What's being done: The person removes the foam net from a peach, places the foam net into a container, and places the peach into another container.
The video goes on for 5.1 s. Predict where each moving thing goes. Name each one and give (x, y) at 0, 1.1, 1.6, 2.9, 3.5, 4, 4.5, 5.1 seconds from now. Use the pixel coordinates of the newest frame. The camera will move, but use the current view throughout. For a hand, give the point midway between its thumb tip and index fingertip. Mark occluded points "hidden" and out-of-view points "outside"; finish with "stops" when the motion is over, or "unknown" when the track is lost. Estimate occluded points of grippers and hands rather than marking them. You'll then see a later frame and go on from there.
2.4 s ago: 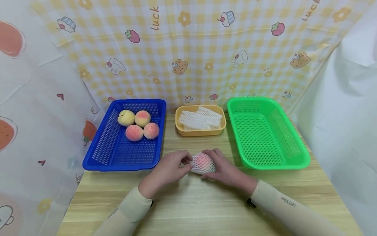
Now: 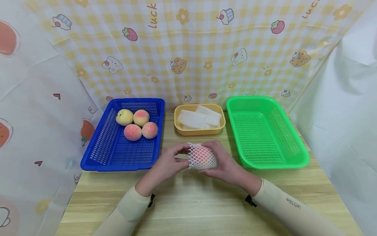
pink peach: (203, 157) (193, 158) (189, 156) (185, 152) stops
white foam net: (201, 157) (199, 159) (198, 157) (198, 155) (202, 154) (205, 151) (210, 145) (214, 135)
left hand: (190, 156) (193, 158) (190, 156) (186, 152) (187, 150) stops
right hand: (199, 160) (192, 162) (193, 160) (198, 160) (205, 160) (210, 155) (217, 148) (221, 137)

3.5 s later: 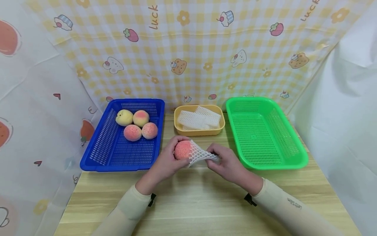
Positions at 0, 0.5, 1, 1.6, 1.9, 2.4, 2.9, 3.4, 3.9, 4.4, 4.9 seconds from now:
white foam net: (201, 154) (205, 151) (210, 145) (214, 135) (214, 124) (210, 107) (202, 104) (198, 111) (198, 118) stops
right hand: (205, 160) (210, 156) (217, 149) (221, 137) (221, 125) (216, 109) (207, 104) (202, 111) (197, 122) (199, 125) (198, 126)

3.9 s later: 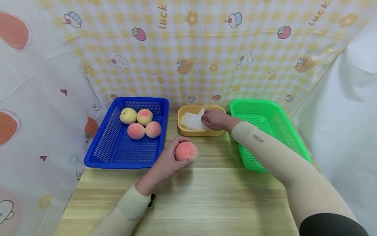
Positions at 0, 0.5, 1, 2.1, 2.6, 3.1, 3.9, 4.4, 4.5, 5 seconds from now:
pink peach: (186, 152) (186, 151) (184, 151) (185, 151) (185, 151) (185, 151) (186, 151) (180, 152) (177, 151) (156, 139)
white foam net: (203, 119) (203, 119) (203, 119) (205, 118) (207, 117) (212, 117) stops
left hand: (189, 150) (189, 150) (188, 149) (188, 150) (188, 150) (189, 149) (189, 149) (185, 151) (182, 150) (162, 138)
right hand: (201, 123) (203, 126) (202, 126) (205, 123) (208, 120) (213, 129) (214, 141) (213, 148) stops

